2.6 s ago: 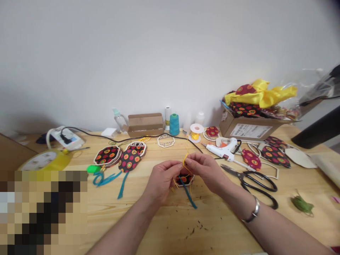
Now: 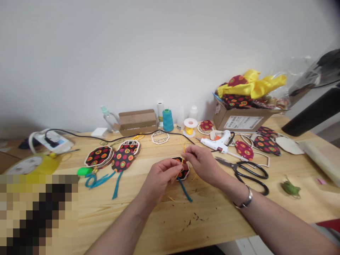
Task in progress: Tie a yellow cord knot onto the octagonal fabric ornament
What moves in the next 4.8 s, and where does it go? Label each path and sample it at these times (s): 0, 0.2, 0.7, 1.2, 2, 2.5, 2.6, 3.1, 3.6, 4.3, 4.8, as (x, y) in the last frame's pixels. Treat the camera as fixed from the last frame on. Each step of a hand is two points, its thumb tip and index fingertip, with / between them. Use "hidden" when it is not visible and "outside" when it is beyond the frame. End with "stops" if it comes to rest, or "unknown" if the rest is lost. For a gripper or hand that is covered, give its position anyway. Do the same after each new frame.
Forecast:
left hand: (182, 165)/(183, 169) (186, 170)/(188, 173) (182, 167)/(181, 171) (181, 162)/(184, 163) (179, 162)/(180, 166) (180, 163)/(180, 166) (180, 163)/(180, 166) (180, 163)/(181, 166) (180, 163)/(182, 166) (180, 163)/(182, 166) (177, 160)/(178, 161)
right hand: (184, 153)/(187, 161) (184, 153)/(187, 161) (181, 154)/(188, 162) (179, 157)/(184, 164) (179, 161)/(179, 165) (180, 161)/(180, 166) (179, 160)/(181, 166) (179, 159)/(181, 164) (177, 161)/(181, 164) (177, 159)/(181, 166) (185, 159)/(191, 167)

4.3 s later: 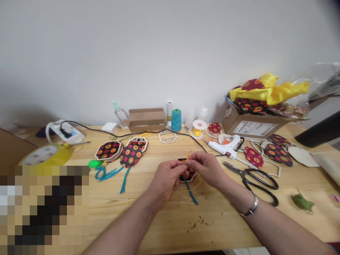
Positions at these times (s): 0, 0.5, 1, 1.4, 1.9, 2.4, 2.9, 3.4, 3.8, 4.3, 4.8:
left hand: (189, 164)/(191, 167) (186, 160)/(186, 161) (184, 159)/(184, 163) (187, 161)/(188, 160) (190, 164)/(192, 166) (191, 164)/(193, 168) (191, 165)/(193, 169) (191, 164)/(192, 171) (189, 162)/(191, 167) (195, 175)/(197, 179) (192, 166)/(192, 163)
right hand: (186, 160)/(189, 167) (194, 161)/(200, 169) (180, 201)/(180, 202) (188, 157)/(188, 159) (187, 160)/(191, 164) (190, 160)/(194, 166) (190, 160)/(194, 167) (191, 164)/(193, 168) (194, 158)/(196, 164) (192, 157)/(197, 163) (191, 162)/(195, 169)

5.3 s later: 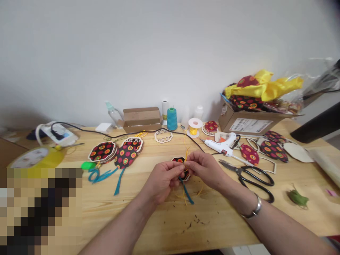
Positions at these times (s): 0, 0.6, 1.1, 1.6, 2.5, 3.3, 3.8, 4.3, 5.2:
yellow cord: (185, 164) (183, 163) (180, 164) (178, 163) (188, 164) stops
left hand: (186, 166)/(188, 170) (184, 165)/(186, 168) (180, 160)/(181, 162) (179, 160)/(179, 161) (187, 164)/(189, 169) (186, 165)/(188, 170) (185, 163)/(185, 168) (192, 176)/(193, 178) (189, 171)/(185, 161)
right hand: (185, 163)/(188, 168) (185, 161)/(185, 166) (185, 171)/(184, 175) (177, 196)/(179, 192) (186, 159)/(192, 166) (187, 164)/(189, 168) (190, 158)/(191, 164) (190, 158)/(192, 164) (186, 162)/(191, 169)

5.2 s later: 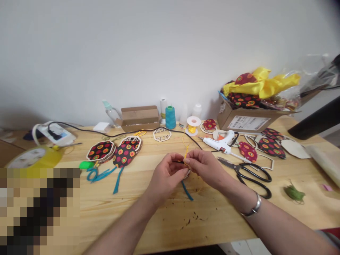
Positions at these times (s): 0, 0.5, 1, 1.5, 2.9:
left hand: (187, 168)/(183, 159) (184, 164)/(185, 168) (186, 165)/(186, 169) (185, 165)/(185, 168) (178, 158)/(179, 160)

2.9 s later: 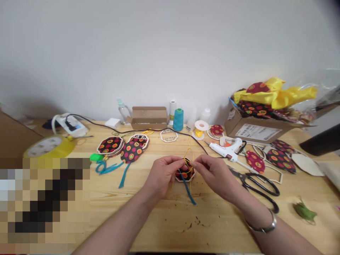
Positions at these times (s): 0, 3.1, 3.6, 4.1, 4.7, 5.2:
left hand: (185, 160)/(186, 162) (188, 164)/(187, 166) (188, 164)/(187, 166) (188, 162)/(188, 166) (189, 164)/(189, 168) (189, 163)/(188, 170)

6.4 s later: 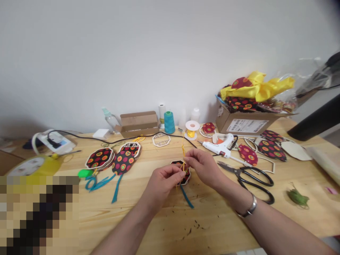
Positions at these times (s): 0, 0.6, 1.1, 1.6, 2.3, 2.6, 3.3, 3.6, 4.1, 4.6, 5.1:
yellow cord: (184, 164) (183, 163) (181, 165) (180, 165) (174, 167) (174, 166) (182, 164) (182, 165) (182, 166) (183, 167) (185, 164)
left hand: (185, 172)/(185, 177) (183, 170)/(182, 173) (182, 169)/(185, 172) (181, 168)/(183, 172) (175, 163)/(176, 164) (174, 163)/(174, 164) (181, 167)/(183, 169) (182, 167)/(184, 171) (181, 166)/(182, 170) (181, 168)/(183, 173) (184, 170)/(184, 176)
right hand: (186, 158)/(187, 163) (183, 160)/(188, 168) (180, 165)/(184, 170) (180, 163)/(183, 170) (178, 183)/(177, 185) (174, 201)/(179, 202) (179, 163)/(183, 167) (181, 163)/(185, 168) (180, 164)/(184, 170) (182, 165)/(187, 171) (187, 159)/(189, 165)

